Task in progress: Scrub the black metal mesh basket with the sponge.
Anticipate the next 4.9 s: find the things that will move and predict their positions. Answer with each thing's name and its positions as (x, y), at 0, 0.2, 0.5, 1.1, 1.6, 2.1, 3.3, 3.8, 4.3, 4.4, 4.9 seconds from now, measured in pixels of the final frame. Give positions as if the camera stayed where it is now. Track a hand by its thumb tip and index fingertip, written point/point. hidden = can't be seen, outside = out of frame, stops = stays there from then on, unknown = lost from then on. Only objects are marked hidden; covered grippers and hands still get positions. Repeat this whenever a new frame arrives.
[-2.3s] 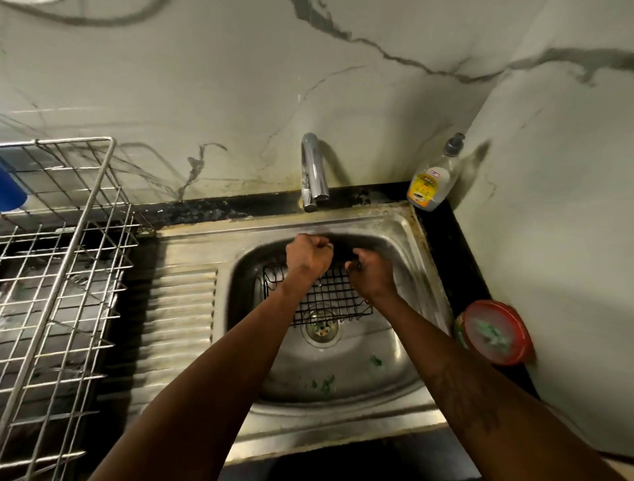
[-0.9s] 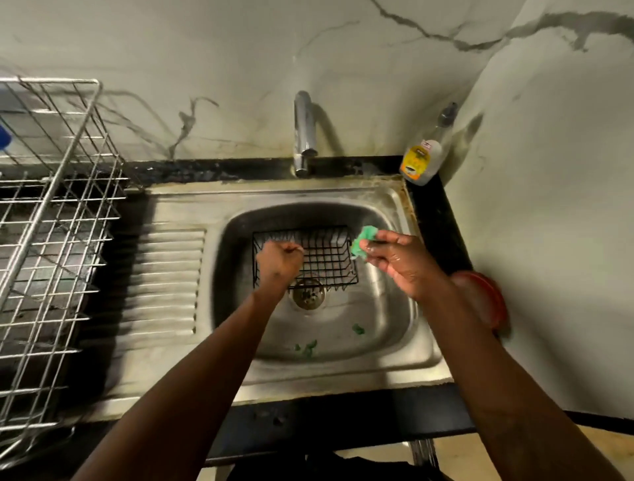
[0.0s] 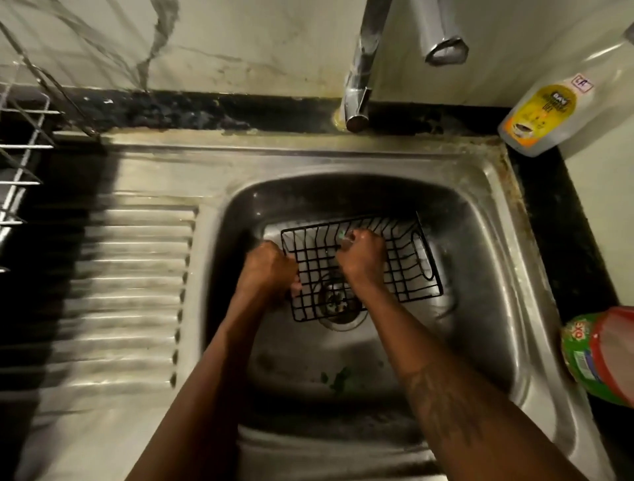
small green sponge: (346, 241) (341, 241) (335, 240) (309, 257) (308, 268) (308, 280) (310, 263) (307, 263) (328, 242) (326, 246) (325, 263)
left hand: (287, 258)/(291, 271) (286, 257)/(288, 265) (286, 254)/(291, 264) (294, 249)/(292, 261) stops
right hand: (340, 251)/(341, 247) (322, 255)/(313, 252) (347, 251)/(334, 246) (323, 266)/(318, 263) (312, 271)/(311, 275) (316, 272)/(312, 277) (318, 256)/(312, 261) (307, 266)/(302, 267) (340, 242)/(331, 240) (336, 254)/(327, 251) (337, 266)/(326, 262)

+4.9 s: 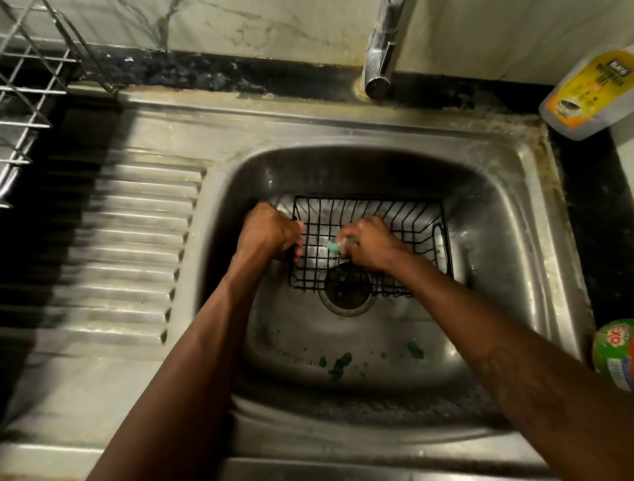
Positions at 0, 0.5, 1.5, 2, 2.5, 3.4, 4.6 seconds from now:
black wire mesh basket: (371, 246) (367, 246) (363, 245) (359, 245) (360, 240) (350, 240) (354, 243)
small green sponge: (336, 245) (346, 240) (364, 260) (356, 250) (352, 227) (363, 255) hidden
left hand: (303, 225)/(302, 240) (298, 225)/(299, 238) (293, 225)/(296, 238) (295, 203)/(299, 226) (281, 189)/(291, 214) (271, 183)/(281, 215) (272, 188)/(268, 223)
right hand: (348, 249)/(337, 244) (359, 260)/(350, 256) (376, 270)/(371, 265) (363, 261)/(356, 258) (360, 225)/(356, 226) (370, 246)/(363, 243) (391, 231)/(386, 229)

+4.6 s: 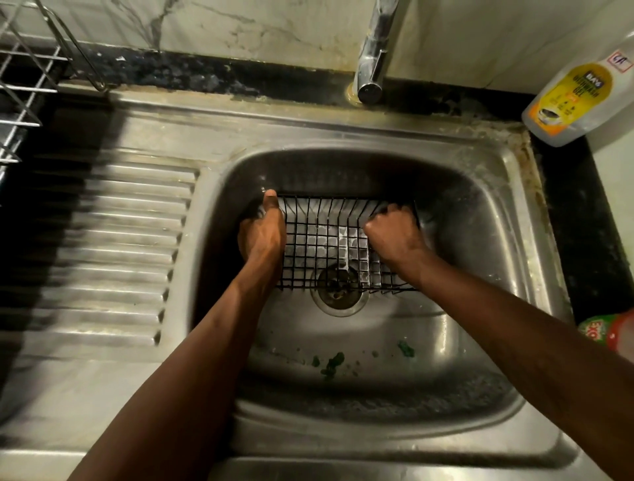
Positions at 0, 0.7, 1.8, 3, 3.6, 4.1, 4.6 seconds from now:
black wire mesh basket: (346, 244) (352, 247) (364, 251) stops
small green sponge: hidden (378, 233) hidden hidden (385, 261) (313, 261) (313, 269)
left hand: (265, 190)/(260, 224) (274, 193)/(267, 219) (289, 190)/(293, 220) (285, 195)/(281, 221) (285, 188)/(284, 219) (285, 192)/(282, 221) (288, 190)/(277, 223)
right hand: (381, 233)/(377, 231) (394, 236)/(384, 233) (304, 234)/(303, 244) (395, 252)/(387, 242) (403, 256)/(398, 251) (336, 260)/(333, 262) (325, 272)/(319, 265)

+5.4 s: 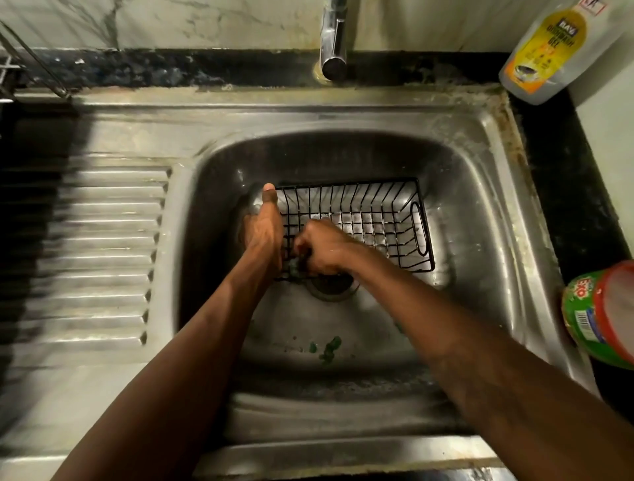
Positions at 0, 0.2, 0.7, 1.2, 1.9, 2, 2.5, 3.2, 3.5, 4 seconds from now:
small green sponge: (296, 266) (303, 265) (318, 262) (385, 272) (291, 187) (331, 184) (279, 186) (280, 186) (300, 187) (277, 187)
left hand: (265, 179)/(268, 211) (265, 179)/(265, 209) (268, 181)/(274, 213) (267, 179)/(272, 212) (272, 188)/(289, 214) (274, 187)/(289, 220) (274, 190)/(293, 215) (270, 185)/(289, 215) (270, 184)/(282, 212) (271, 186)/(282, 210)
right hand: (310, 269)/(302, 259) (301, 265)/(298, 253) (320, 265)/(311, 258) (389, 261)/(385, 259) (312, 193)/(303, 187) (347, 193)/(336, 183) (293, 191)/(287, 188) (291, 188)/(282, 166) (320, 198)/(311, 192) (287, 188)/(288, 195)

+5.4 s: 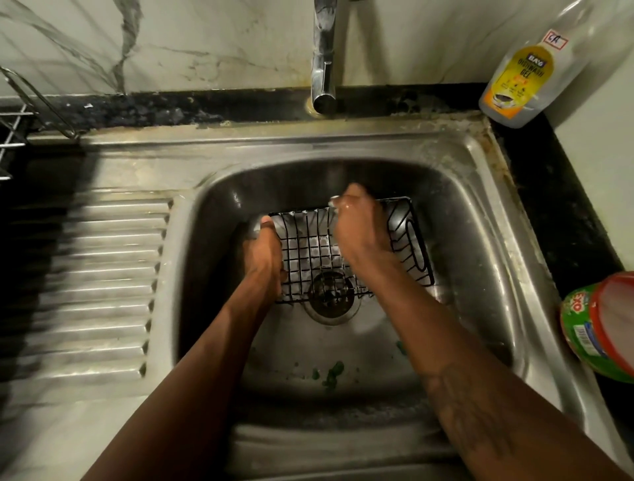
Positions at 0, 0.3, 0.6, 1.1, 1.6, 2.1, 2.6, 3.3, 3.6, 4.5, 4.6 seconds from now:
small green sponge: (334, 203) (295, 219) (289, 220) (282, 222) (296, 213) (306, 215) (304, 210) (316, 225) (334, 204) (339, 208) (344, 211)
right hand: (346, 207)/(338, 203) (299, 225)/(294, 220) (294, 231)/(289, 237) (291, 229)/(286, 239) (307, 219)/(302, 217) (323, 221)/(312, 208) (315, 223)/(307, 215) (328, 233)/(326, 228) (346, 211)/(341, 209) (346, 218)/(342, 217) (346, 222)/(347, 229)

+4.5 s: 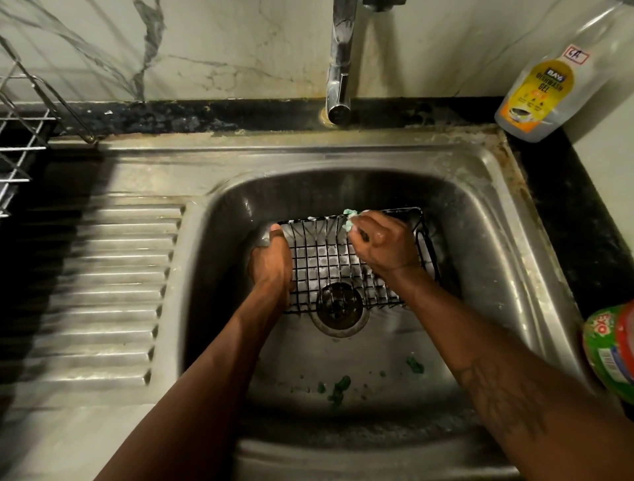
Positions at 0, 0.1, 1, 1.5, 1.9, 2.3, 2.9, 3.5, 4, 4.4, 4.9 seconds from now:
black wire mesh basket: (357, 261) (356, 261) (354, 262) (356, 263) (356, 263) (356, 263) (345, 277) (342, 297) (351, 292) (354, 289) (358, 289)
small green sponge: (350, 218) (355, 221) (379, 204) (387, 226) (378, 225) (366, 231) (349, 240) (368, 222) (319, 214) (302, 219) (303, 219)
left hand: (272, 221)/(273, 252) (272, 222)/(274, 252) (271, 220)/(275, 251) (272, 221)/(281, 251) (272, 225)/(283, 254) (274, 223)/(284, 250) (323, 229)/(317, 228) (316, 253)/(307, 256) (313, 238)/(309, 251) (300, 236)/(303, 253) (298, 250)/(303, 262)
right hand: (356, 228)/(352, 228) (356, 233)/(357, 240) (387, 219)/(385, 222) (392, 232)/(390, 229) (395, 233)/(388, 233) (394, 227)/(389, 224) (359, 243)/(343, 235) (376, 228)/(371, 211) (323, 214)/(316, 206) (323, 225)/(316, 219) (314, 220)/(315, 224)

